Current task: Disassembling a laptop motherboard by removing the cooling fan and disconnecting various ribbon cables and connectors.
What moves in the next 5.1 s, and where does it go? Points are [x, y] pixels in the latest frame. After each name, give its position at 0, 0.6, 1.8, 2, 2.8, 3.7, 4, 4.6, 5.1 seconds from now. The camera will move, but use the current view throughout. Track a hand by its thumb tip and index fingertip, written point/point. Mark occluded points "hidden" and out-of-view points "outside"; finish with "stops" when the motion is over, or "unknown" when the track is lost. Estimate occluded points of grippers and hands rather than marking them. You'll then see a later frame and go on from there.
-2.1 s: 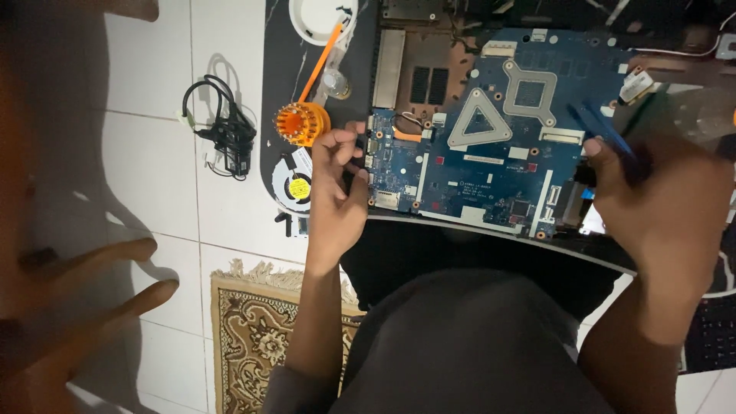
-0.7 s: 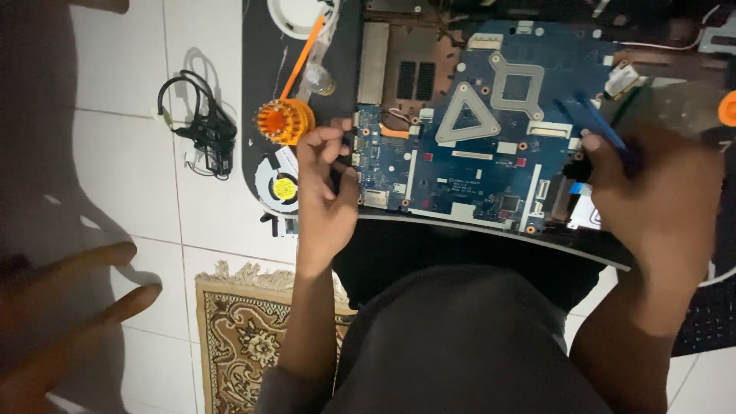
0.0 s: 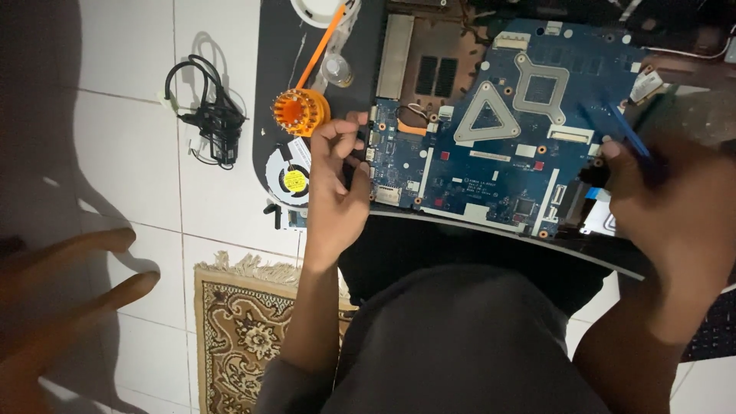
blue tweezers: [623, 132] [615, 128] [564, 239] [512, 240] [538, 258] [528, 254] [521, 258] [555, 254] [580, 268]
left hand: [367, 178]/[355, 128] [365, 180]/[360, 130] [464, 219]/[448, 159] [475, 227]/[466, 167] [421, 211]/[440, 180] [482, 210]/[589, 203] [515, 231]/[599, 211] [495, 225]/[583, 201] [514, 226]/[566, 206]
right hand: [621, 149]/[635, 163] [612, 144]/[625, 169] [558, 224]/[548, 195] [533, 248]/[526, 232] [540, 262]/[541, 239] [544, 259]/[542, 238] [544, 263]/[541, 244] [560, 251]/[556, 243] [565, 249]/[571, 240]

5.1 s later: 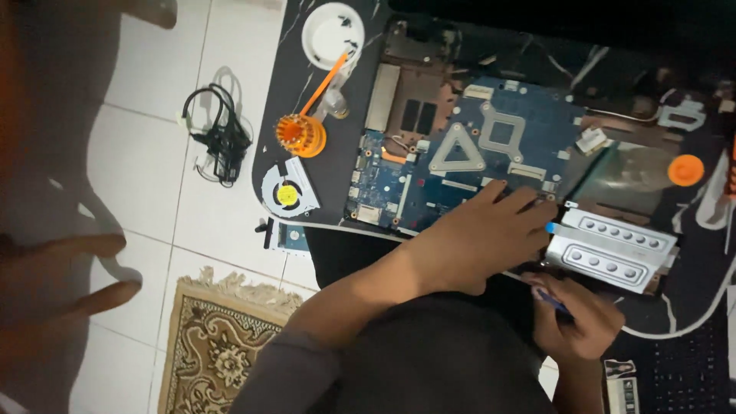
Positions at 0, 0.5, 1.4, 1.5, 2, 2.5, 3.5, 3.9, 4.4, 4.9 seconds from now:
blue tweezers: [551, 301] [614, 337] [528, 294] [530, 300] [548, 315] [552, 322] [511, 322] [520, 323] [544, 352] [508, 366]
left hand: [489, 256]/[533, 239] [493, 255]/[531, 257] [491, 281]/[497, 284] [489, 281]/[500, 286] [517, 292]/[498, 307] [518, 284]/[492, 294] [499, 277]/[475, 283] [493, 275]/[476, 276] [497, 277]/[475, 286] [492, 286]/[491, 285]
right hand: [538, 284]/[543, 274] [607, 311]/[588, 309] [540, 292]/[548, 280] [539, 291]/[549, 284] [557, 288]/[570, 298] [565, 296]/[565, 296] [506, 297]/[520, 292] [513, 296]/[524, 290] [531, 328]/[539, 325] [517, 318]/[516, 324]

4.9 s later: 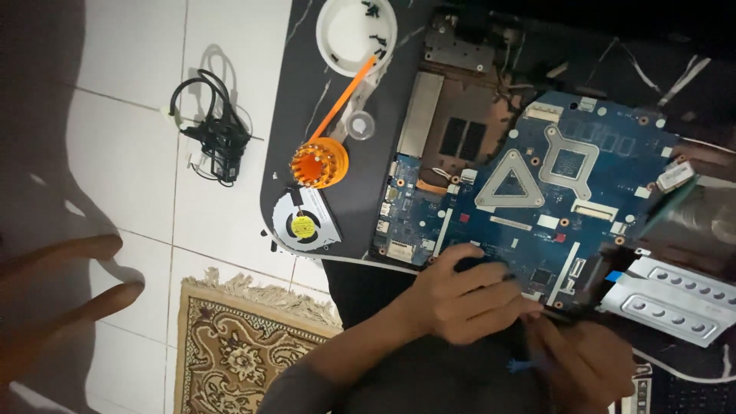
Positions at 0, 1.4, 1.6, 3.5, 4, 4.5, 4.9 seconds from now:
blue laptop motherboard: [530, 201] [536, 220] [543, 215] [552, 211] [549, 214] [551, 210] [542, 207]
blue tweezers: [524, 366] [671, 224] hidden hidden hidden hidden hidden
left hand: [526, 302]/[526, 302] [405, 199]/[386, 178] [397, 189]/[393, 168] [392, 248]/[421, 184] [395, 250]/[417, 185] [391, 252]/[412, 187] [385, 247]/[403, 185]
right hand: [537, 315]/[537, 324] [630, 255]/[627, 248] [651, 318]/[643, 251] unknown

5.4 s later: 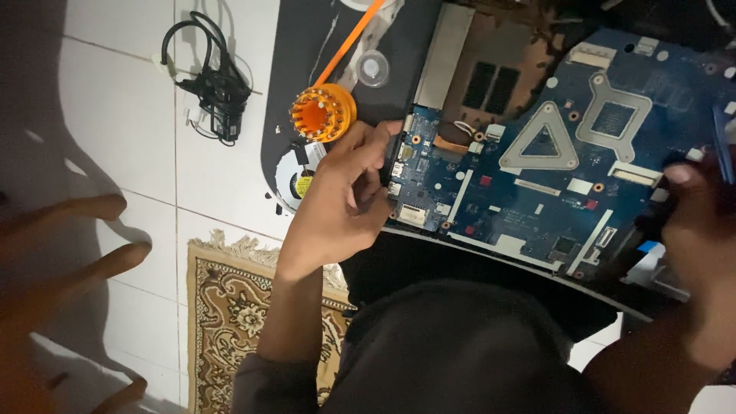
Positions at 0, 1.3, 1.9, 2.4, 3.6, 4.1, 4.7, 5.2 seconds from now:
blue tweezers: [722, 145] [722, 144] [711, 142] [708, 147] [706, 146] [709, 142] [714, 143] [687, 142]
left hand: [386, 207]/[405, 141] [380, 191]/[397, 152] [380, 195]/[405, 143] [381, 195]/[400, 144] [379, 196]/[403, 126] [376, 192]/[389, 159] [380, 190]/[400, 136] [401, 185]/[404, 134]
right hand: [687, 167]/[679, 161] [678, 170]/[708, 164] [670, 170]/[698, 163] [680, 172]/[702, 158] [669, 167]/[688, 171] [669, 160]/[696, 161] [681, 156]/[703, 156] [672, 165]/[694, 154]

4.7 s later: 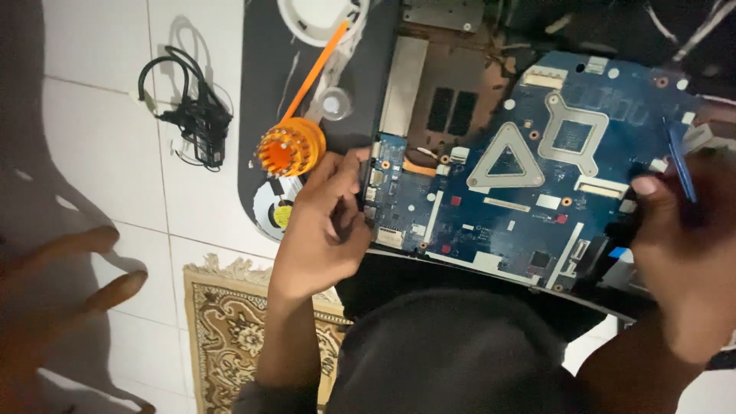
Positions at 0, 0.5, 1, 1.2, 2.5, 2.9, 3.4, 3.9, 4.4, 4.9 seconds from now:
blue laptop motherboard: [532, 179] [533, 179] [532, 175] [532, 176] [536, 188] [537, 191] [536, 202] [536, 199] [536, 198] [545, 202]
blue tweezers: [680, 159] [654, 159] [652, 163] [651, 164] [673, 173] [671, 172] [668, 200] [667, 197] [661, 194] [675, 197]
left hand: [360, 225]/[375, 174] [381, 219]/[378, 173] [382, 206]/[379, 149] [408, 184]/[381, 148] [407, 180]/[377, 152] [408, 182]/[379, 159] [407, 186]/[377, 146] [391, 164]/[382, 137] [382, 154]/[386, 128] [379, 173]/[387, 133]
right hand: [650, 173]/[671, 172] [642, 182]/[661, 170] [638, 179]/[668, 167] [637, 178]/[660, 169] [625, 210]/[671, 166] [628, 214]/[685, 174] [628, 217]/[687, 181] [628, 218]/[680, 178] [647, 220]/[677, 182] [671, 226]/[691, 182]

